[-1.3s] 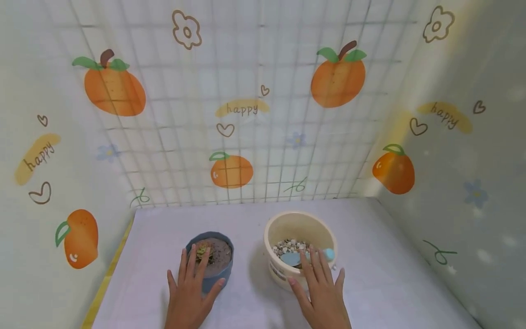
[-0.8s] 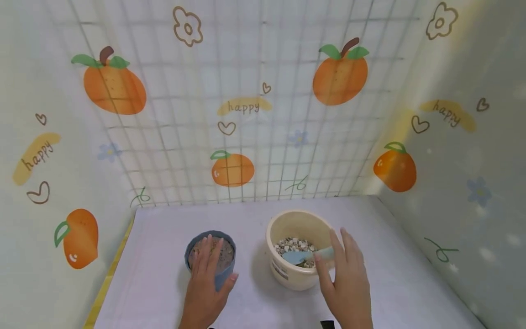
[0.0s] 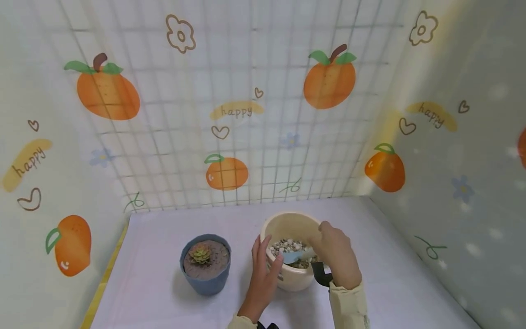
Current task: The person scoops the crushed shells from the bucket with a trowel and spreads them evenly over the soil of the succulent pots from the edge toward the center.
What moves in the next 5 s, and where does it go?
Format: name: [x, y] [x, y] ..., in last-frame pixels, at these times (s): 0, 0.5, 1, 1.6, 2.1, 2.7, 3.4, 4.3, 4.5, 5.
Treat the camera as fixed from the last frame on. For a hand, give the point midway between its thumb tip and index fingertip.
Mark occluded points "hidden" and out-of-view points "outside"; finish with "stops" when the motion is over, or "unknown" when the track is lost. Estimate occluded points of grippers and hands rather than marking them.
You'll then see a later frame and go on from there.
light blue trowel: [300, 255] [292, 241] [290, 237] [290, 230] [287, 237] [287, 239] [287, 240] [295, 240] [296, 238] [306, 235]
left hand: [291, 238] [291, 240] [291, 241] [290, 241] [290, 242] [291, 243] [291, 243] [291, 242] [285, 239] [278, 234]
right hand: [329, 231] [306, 210] [306, 213] [305, 210] [303, 217] [305, 214] [304, 214] [317, 208] [320, 206] [338, 202]

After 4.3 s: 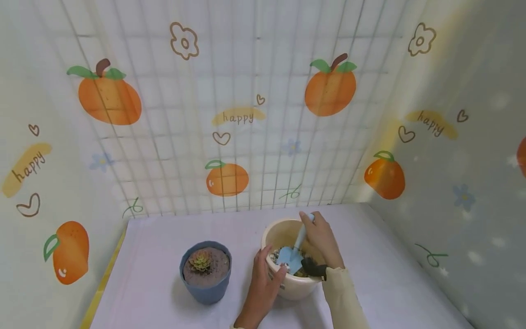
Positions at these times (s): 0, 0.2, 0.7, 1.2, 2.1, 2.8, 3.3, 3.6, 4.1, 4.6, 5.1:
light blue trowel: [297, 247] [297, 245] [308, 241] [280, 226] [244, 236] [239, 238] [239, 233] [240, 231] [254, 215] [298, 210] [300, 225]
left hand: [292, 248] [286, 245] [279, 240] [247, 231] [219, 240] [216, 249] [213, 252] [214, 253] [222, 244] [262, 238] [285, 243]
right hand: [318, 214] [321, 212] [338, 208] [310, 195] [271, 203] [262, 208] [260, 207] [261, 209] [285, 198] [329, 191] [323, 202]

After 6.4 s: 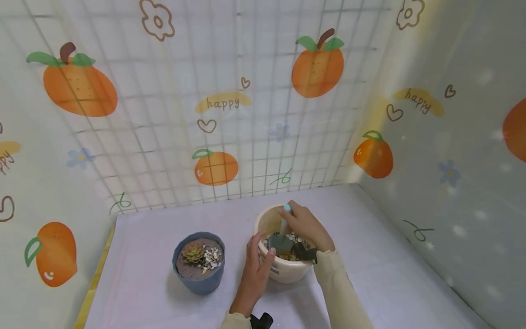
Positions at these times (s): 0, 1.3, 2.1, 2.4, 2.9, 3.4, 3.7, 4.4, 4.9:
light blue trowel: [283, 233] [285, 233] [290, 231] [295, 227] [302, 224] [289, 214] [269, 212] [240, 215] [236, 221]
right hand: [298, 212] [304, 205] [311, 198] [318, 195] [329, 193] [319, 184] [301, 180] [271, 184] [263, 190]

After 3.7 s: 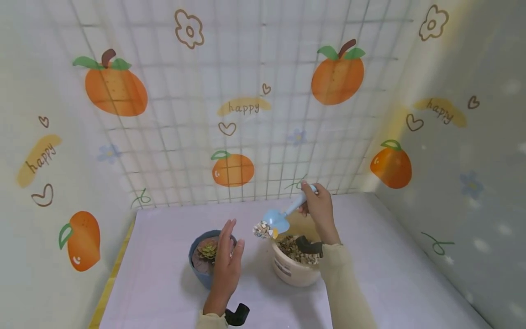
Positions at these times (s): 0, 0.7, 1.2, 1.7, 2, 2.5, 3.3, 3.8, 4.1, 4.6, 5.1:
light blue trowel: [284, 215] [256, 216] [252, 222] [250, 222] [248, 222] [245, 221] [244, 213] [255, 207] [277, 203] [306, 205] [305, 215]
left hand: [256, 225] [220, 227] [215, 238] [212, 244] [213, 243] [215, 242] [217, 241] [221, 233] [241, 226] [270, 227] [290, 233]
right hand: [317, 185] [287, 187] [279, 193] [275, 196] [273, 197] [270, 198] [275, 194] [290, 188] [313, 183] [343, 184] [335, 192]

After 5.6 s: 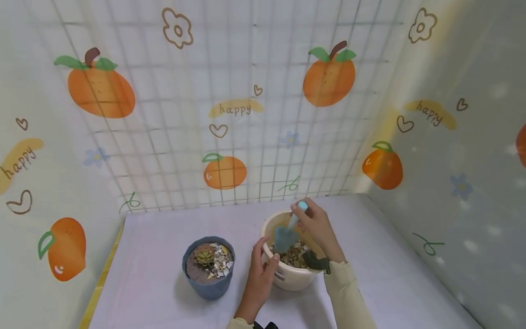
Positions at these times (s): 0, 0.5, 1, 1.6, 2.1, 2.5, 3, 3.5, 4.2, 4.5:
light blue trowel: [290, 228] [287, 235] [287, 242] [291, 241] [300, 235] [301, 233] [301, 232] [300, 232] [299, 226] [287, 222]
right hand: [307, 206] [302, 219] [301, 222] [309, 214] [322, 203] [327, 201] [327, 201] [329, 201] [332, 198] [322, 193]

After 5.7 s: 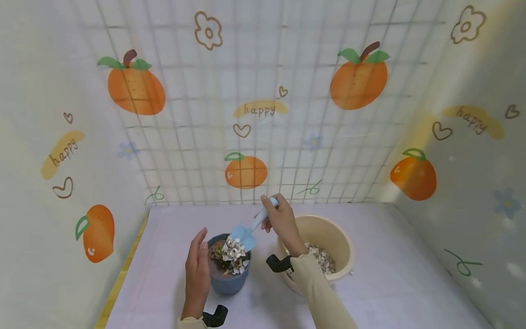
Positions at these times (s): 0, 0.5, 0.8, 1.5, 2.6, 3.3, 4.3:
light blue trowel: [251, 229] [248, 234] [245, 236] [241, 234] [264, 208] [319, 221] [303, 240]
left hand: [224, 231] [226, 235] [227, 236] [229, 237] [238, 224] [290, 231] [307, 241]
right hand: [280, 199] [274, 205] [272, 205] [271, 206] [303, 190] [352, 192] [316, 221]

